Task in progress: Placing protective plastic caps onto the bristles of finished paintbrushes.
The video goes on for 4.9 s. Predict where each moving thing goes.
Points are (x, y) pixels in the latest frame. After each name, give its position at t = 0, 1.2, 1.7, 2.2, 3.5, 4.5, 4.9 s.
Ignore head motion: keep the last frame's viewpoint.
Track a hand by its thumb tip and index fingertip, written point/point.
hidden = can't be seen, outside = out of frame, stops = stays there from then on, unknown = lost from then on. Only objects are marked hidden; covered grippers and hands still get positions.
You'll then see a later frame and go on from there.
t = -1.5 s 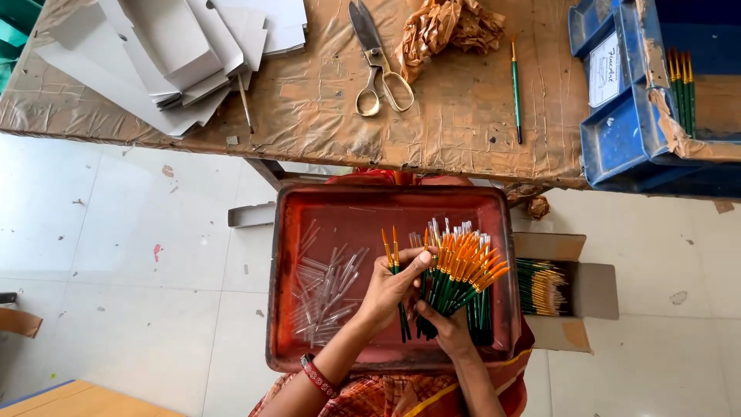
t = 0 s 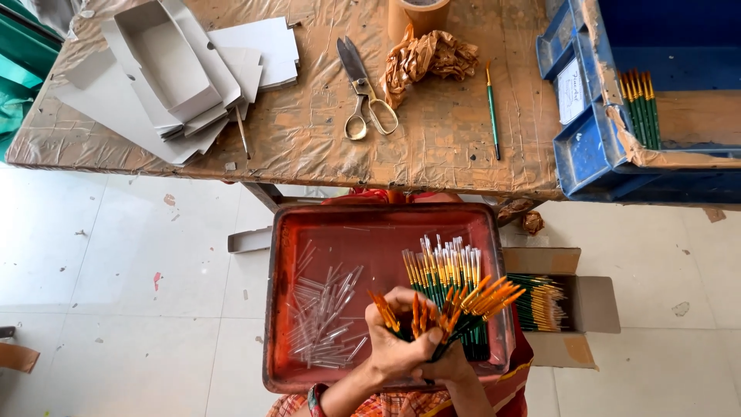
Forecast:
bunch of green paintbrushes with orange bristles: (457, 319) (508, 393) (548, 320) (513, 305) (499, 335) (491, 317) (499, 335)
left hand: (437, 326)/(428, 305) outside (412, 265)/(443, 259) (410, 337)/(418, 322) (407, 242)/(420, 240) (416, 269)/(421, 263) (399, 246)/(414, 243)
right hand: (420, 353)/(406, 311) (510, 402)/(451, 414) (463, 329)/(472, 317) (462, 302)/(470, 293) (447, 341)/(451, 328) (450, 326)/(454, 318) (447, 343)/(452, 333)

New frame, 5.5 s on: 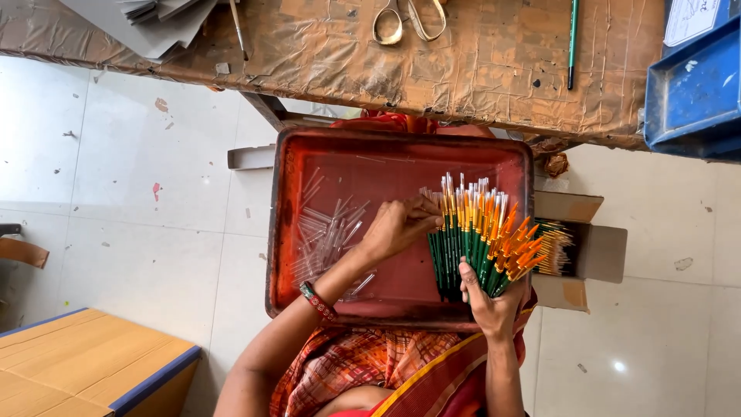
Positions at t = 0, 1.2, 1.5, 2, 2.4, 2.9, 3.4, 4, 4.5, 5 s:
bunch of green paintbrushes with orange bristles: (509, 257) (498, 256) (507, 256) (503, 271) (506, 271) (517, 257) (517, 267) (475, 243) (481, 245) (504, 246)
left hand: (437, 220)/(436, 212) (353, 176)/(354, 173) (372, 217)/(372, 219) (427, 190)/(436, 184) (448, 214)/(443, 219) (441, 211)/(439, 205) (432, 184)/(446, 191) (355, 237)/(346, 220) (367, 225)/(363, 224) (358, 239)/(357, 232)
right hand: (464, 264)/(466, 263) (461, 266)/(464, 272) (461, 262)/(465, 262) (449, 277)/(453, 271) (450, 272)/(454, 269) (467, 260)/(470, 258) (456, 269)/(460, 265) (476, 257)/(484, 271) (448, 262)/(450, 266) (460, 257)/(463, 255)

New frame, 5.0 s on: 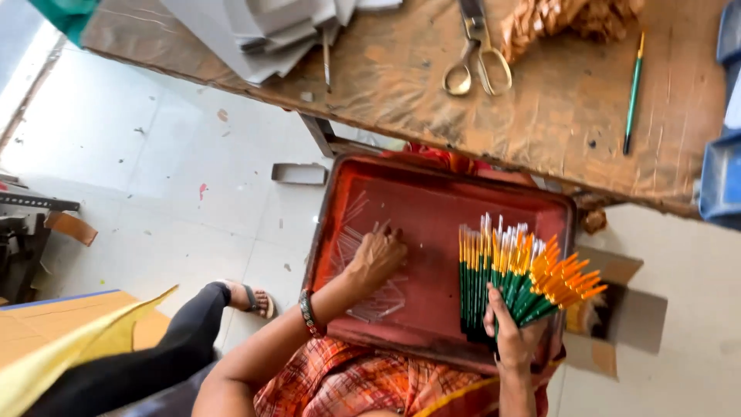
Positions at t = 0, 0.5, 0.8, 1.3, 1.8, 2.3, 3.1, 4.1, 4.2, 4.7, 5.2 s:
bunch of green paintbrushes with orange bristles: (542, 290) (533, 311) (535, 318) (507, 299) (557, 322) (556, 323) (550, 309) (543, 291) (543, 300) (537, 320) (517, 286)
clear plastic cap: hidden (453, 238) (473, 224) hidden hidden hidden hidden hidden hidden hidden hidden
left hand: (393, 258)/(394, 251) (449, 243)/(446, 240) (465, 222)/(478, 226) (486, 260)/(479, 256) (496, 243)/(510, 244) (500, 260)/(499, 265) (473, 263)/(472, 251) (398, 255)/(395, 254) (432, 258)/(425, 248) (466, 229)/(481, 233) (416, 236)/(414, 226)
right hand: (495, 292)/(499, 291) (484, 307)/(485, 299) (479, 315)/(483, 304) (492, 300)/(502, 311) (503, 315)/(507, 308) (496, 316)/(503, 312) (500, 308)/(499, 305) (519, 296)/(540, 289) (505, 303)/(511, 295) (484, 320)/(485, 310) (506, 299)/(520, 313)

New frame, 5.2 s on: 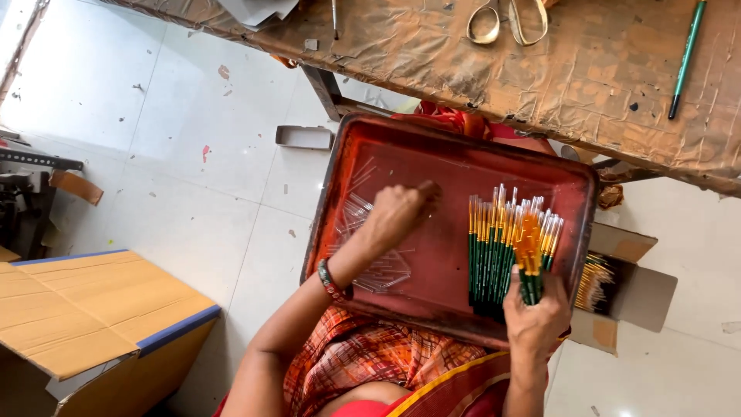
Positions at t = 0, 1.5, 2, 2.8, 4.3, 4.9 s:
bunch of green paintbrushes with orange bristles: (529, 255) (559, 295) (520, 234) (496, 239) (548, 297) (553, 271)
left hand: (425, 200)/(423, 190) (492, 186)/(506, 187) (466, 223)/(480, 178) (373, 142)/(374, 148) (496, 179)/(509, 183) (496, 230)/(495, 218)
right hand: (517, 267)/(531, 283) (498, 288)/(505, 279) (513, 256)/(519, 250) (464, 249)/(460, 251) (496, 289)/(499, 283) (527, 277)/(535, 280)

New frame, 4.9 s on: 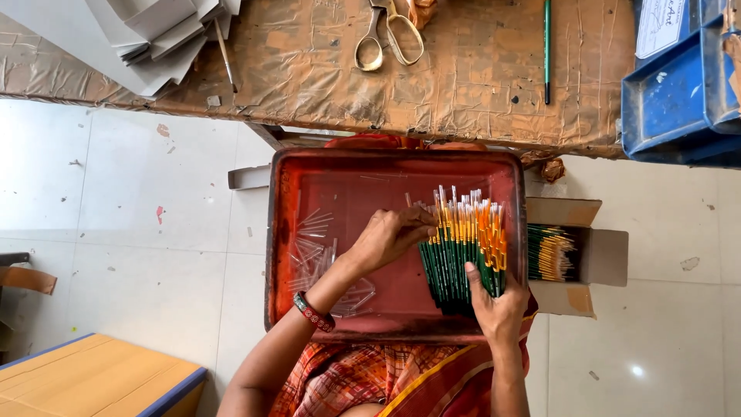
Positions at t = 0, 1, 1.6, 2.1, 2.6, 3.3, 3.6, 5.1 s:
bunch of green paintbrushes with orange bristles: (491, 257) (494, 260) (503, 291) (482, 266) (501, 264) (492, 282) (500, 252) (456, 254)
clear plastic cap: hidden hidden hidden hidden (409, 208) (434, 235) (411, 204) (411, 204)
left hand: (430, 233)/(429, 222) (440, 230)/(436, 217) (428, 207)/(441, 207) (418, 219)/(421, 208) (398, 221)/(404, 205) (439, 250)/(429, 254) (367, 262)/(354, 256) (321, 211)/(320, 215)
right hand: (469, 268)/(479, 269) (469, 268)/(480, 264) (459, 293)/(463, 287) (475, 277)/(486, 283) (467, 275)/(461, 265) (445, 286)/(447, 284) (482, 260)/(502, 266) (429, 266)/(424, 261)

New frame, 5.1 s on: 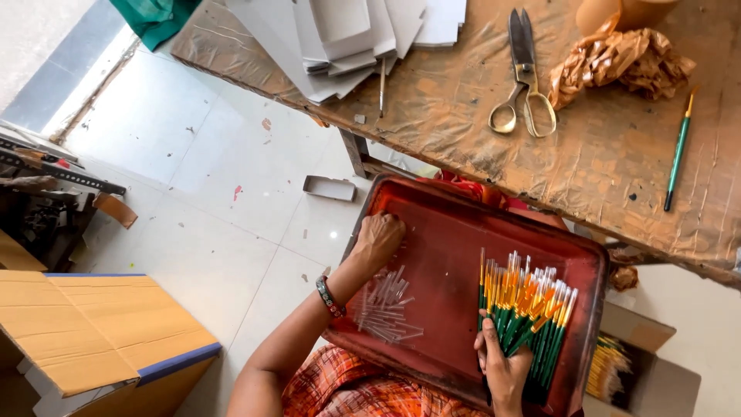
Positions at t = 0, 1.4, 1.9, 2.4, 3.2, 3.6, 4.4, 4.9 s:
bunch of green paintbrushes with orange bristles: (518, 319) hidden (492, 316) (494, 304) (534, 304) (560, 318) (585, 370) (548, 336)
left hand: (393, 231)/(391, 234) (482, 307)/(490, 306) (475, 323)/(485, 320) (443, 267)/(458, 245) (486, 339)/(498, 335) (493, 299)/(497, 287) (542, 265)/(554, 271) (516, 294)/(517, 282)

